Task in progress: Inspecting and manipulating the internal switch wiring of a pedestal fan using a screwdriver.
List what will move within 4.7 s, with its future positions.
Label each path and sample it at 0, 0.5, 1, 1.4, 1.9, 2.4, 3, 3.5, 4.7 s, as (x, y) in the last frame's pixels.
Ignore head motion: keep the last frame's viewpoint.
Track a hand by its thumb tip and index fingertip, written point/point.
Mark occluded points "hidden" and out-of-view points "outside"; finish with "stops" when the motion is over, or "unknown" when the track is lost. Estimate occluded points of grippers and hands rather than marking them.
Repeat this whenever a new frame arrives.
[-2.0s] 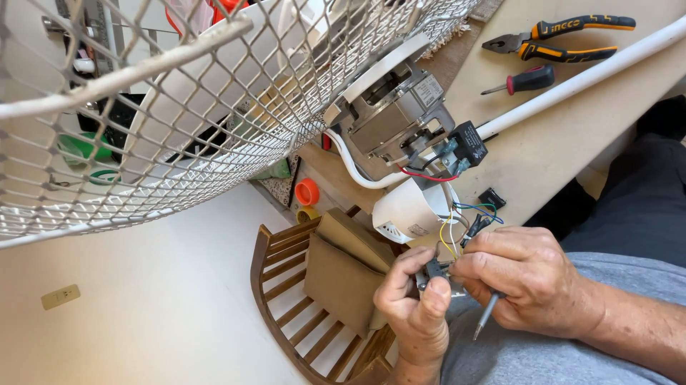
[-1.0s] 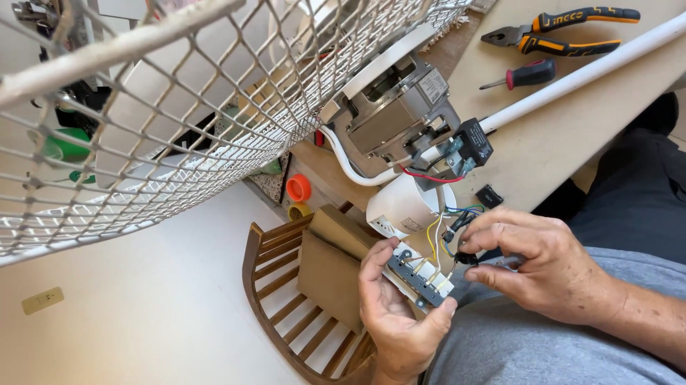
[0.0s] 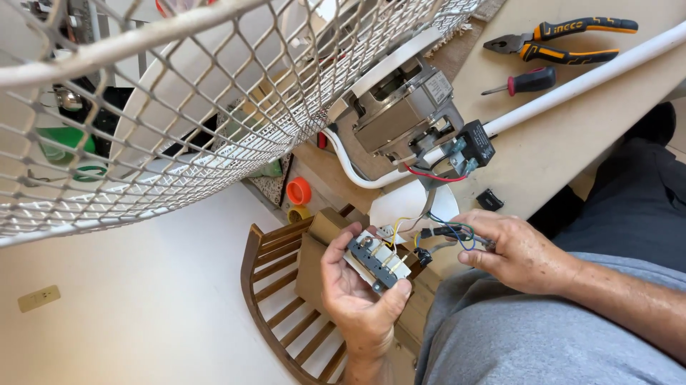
gray and white push-button switch block: (376, 262) (377, 257) (391, 264) (397, 261) (397, 257) (397, 241) (413, 240) (424, 242) (423, 252)
thin gray screwdriver: (481, 242) (481, 243) (505, 228) (509, 218) (524, 212) (527, 223) (507, 222) (498, 215) (513, 218)
bundle of colored wires with black taped splices: (445, 233) (447, 232) (458, 226) (460, 224) (466, 230) (468, 230) (467, 233) (466, 232) (461, 237)
left hand: (405, 282)/(351, 237) (407, 276)/(352, 230) (420, 281)/(370, 238) (425, 284)/(377, 239) (421, 286)/(374, 226) (409, 273)/(374, 216) (442, 271)/(426, 227) (461, 276)/(432, 226) (461, 288)/(428, 239)
right hand: (457, 257)/(449, 233) (450, 259)/(448, 250) (476, 247)/(469, 240) (477, 251)/(461, 205) (491, 218)/(468, 227) (496, 208)/(471, 231) (477, 224)/(468, 230) (461, 220)/(461, 224) (492, 236)/(463, 231)

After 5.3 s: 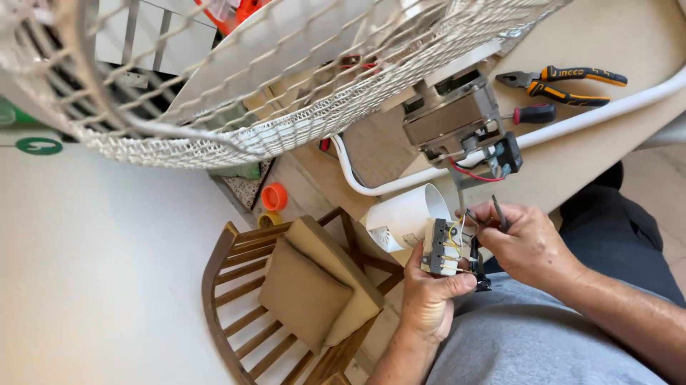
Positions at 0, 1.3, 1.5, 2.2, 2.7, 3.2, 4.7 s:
thin gray screwdriver: (499, 214) (542, 207) (543, 203) (551, 196) (560, 194) (620, 159) hidden
bundle of colored wires with black taped splices: (472, 237) (504, 214) (476, 227) (480, 215) (533, 184) (585, 155) hidden
left hand: (476, 282)/(452, 240) (430, 246)/(419, 229) (448, 261)/(445, 254) (447, 250)/(457, 251) (426, 194)/(423, 188) (435, 135)/(439, 111) (487, 159)/(477, 185)
right hand: (477, 229)/(462, 232) (523, 232)/(510, 209) (520, 225)/(507, 200) (524, 209)/(509, 205) (538, 205)/(539, 204) (591, 171)/(586, 163) unknown

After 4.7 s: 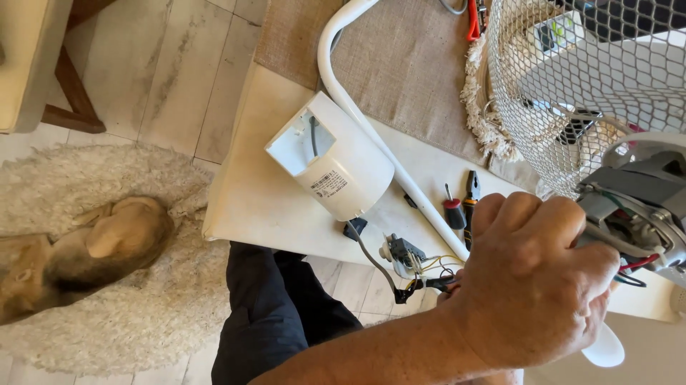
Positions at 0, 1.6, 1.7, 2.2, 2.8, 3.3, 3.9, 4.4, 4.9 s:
gray and white push-button switch block: (404, 256) (404, 256) (404, 256) (404, 256) (404, 256) (416, 256) (441, 266) (421, 265) (469, 289)
thin gray screwdriver: hidden hidden (490, 299) (477, 302) (474, 312) (451, 295) (417, 288) (420, 306) (425, 315)
bundle of colored wires with black taped splices: hidden hidden hidden (433, 271) (476, 299) (589, 338) (589, 315) (674, 365) (676, 370)
left hand: (593, 268)/(582, 279) (539, 222)/(522, 186) (492, 213)/(490, 188) (378, 261)/(369, 242) (410, 298)/(392, 282) (401, 281)/(389, 290) (436, 314)/(429, 310) (426, 313)/(427, 233) (478, 345)/(485, 238)

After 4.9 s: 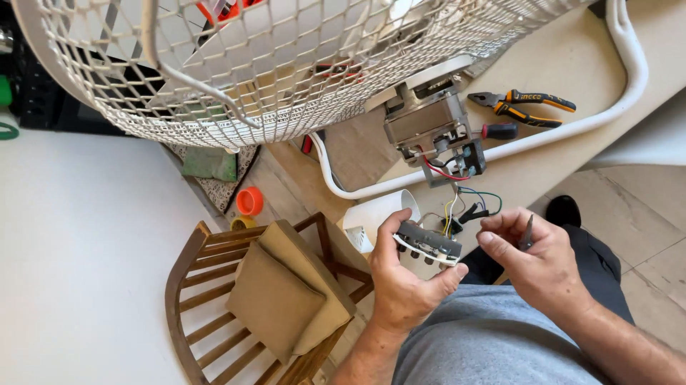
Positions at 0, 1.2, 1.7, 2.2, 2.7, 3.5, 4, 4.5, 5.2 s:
gray and white push-button switch block: (428, 244) (438, 257) (422, 256) (430, 251) (442, 268) (441, 278) (441, 283) stops
thin gray screwdriver: (525, 237) (510, 279) (508, 255) (501, 263) (521, 296) (509, 322) (506, 331) stops
left hand: (461, 266)/(410, 212) (439, 279)/(415, 232) (417, 262)/(395, 226) (429, 269)/(405, 230) (442, 293)/(422, 258) (436, 299)/(418, 267) (433, 294)/(415, 268) (432, 294)/(416, 271) (428, 299)/(409, 265)
right hand: (481, 237)/(484, 232) (463, 272)/(469, 249) (467, 256)/(448, 230) (457, 261)/(451, 230) (465, 274)/(469, 252) (469, 286)/(476, 271) (468, 295)/(476, 281) (469, 296)/(476, 284) (462, 292)/(477, 281)

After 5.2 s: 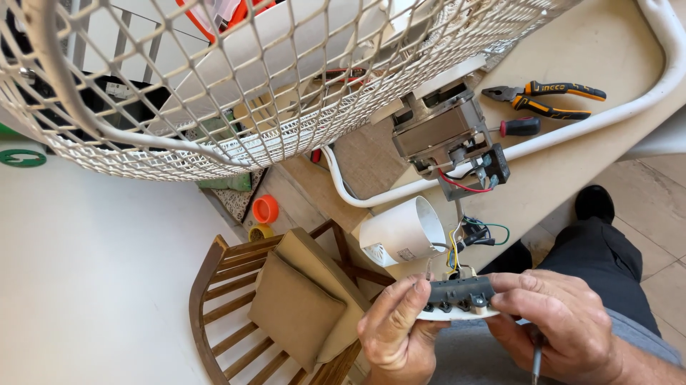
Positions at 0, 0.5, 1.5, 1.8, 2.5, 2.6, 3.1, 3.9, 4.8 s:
gray and white push-button switch block: (458, 298) (443, 286) (441, 282) (441, 283) (438, 284) (438, 285) (433, 286) (426, 284) (402, 278)
thin gray screwdriver: (537, 355) (531, 356) (526, 343) (527, 343) (522, 341) (524, 341) (519, 341) (513, 334) (519, 338)
bundle of colored wires with black taped splices: (475, 233) (475, 233) (475, 233) (475, 233) (475, 233) (475, 233) (475, 233) (475, 233) (464, 244)
left hand: (448, 319)/(424, 281) (435, 302)/(418, 287) (429, 292)/(414, 279) (432, 294)/(412, 276) (433, 296)/(405, 272) (432, 298)/(403, 273) (427, 300)/(399, 273) (418, 296)/(396, 266) (380, 282)/(396, 254)
right hand: (485, 308)/(500, 296) (470, 312)/(479, 301) (455, 307)/(472, 283) (457, 306)/(473, 284) (456, 304)/(471, 286) (455, 306)/(470, 288) (452, 307)/(465, 286) (448, 307)/(460, 275) (462, 304)/(468, 285)

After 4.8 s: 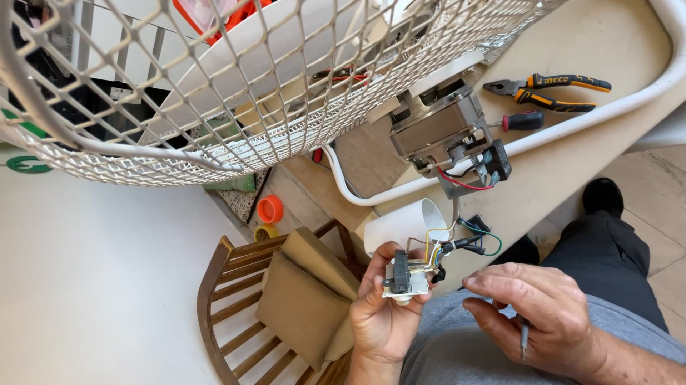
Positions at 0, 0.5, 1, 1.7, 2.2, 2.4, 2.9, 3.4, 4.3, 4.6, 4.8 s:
gray and white push-button switch block: (404, 276) (415, 281) (432, 283) (423, 282) (406, 276) (407, 277) (400, 274) (401, 276) (409, 275) stops
thin gray screwdriver: (524, 336) (511, 346) (500, 349) (507, 336) (519, 286) (500, 273) (504, 245) (447, 278) (456, 258) stops
bundle of colored wires with black taped splices: (466, 241) (470, 238) (477, 229) (469, 226) (458, 231) (444, 249) (451, 244) hidden hidden hidden hidden
left hand: (382, 280)/(398, 251) (394, 287)/(404, 253) (415, 293)/(418, 258) (420, 298)/(398, 254) (401, 288)/(385, 242) (396, 282)/(388, 242) (383, 269)/(387, 238) (385, 271)/(386, 239) (391, 270)/(389, 240) stops
right hand: (465, 302)/(471, 283) (450, 313)/(462, 284) (443, 309)/(458, 293) (449, 304)/(461, 286) (464, 265)/(460, 247) (452, 263)/(444, 247) (479, 235)/(457, 228) (428, 260)/(417, 254) (425, 266)/(427, 264) (425, 263)/(429, 265) (427, 262)/(425, 259)

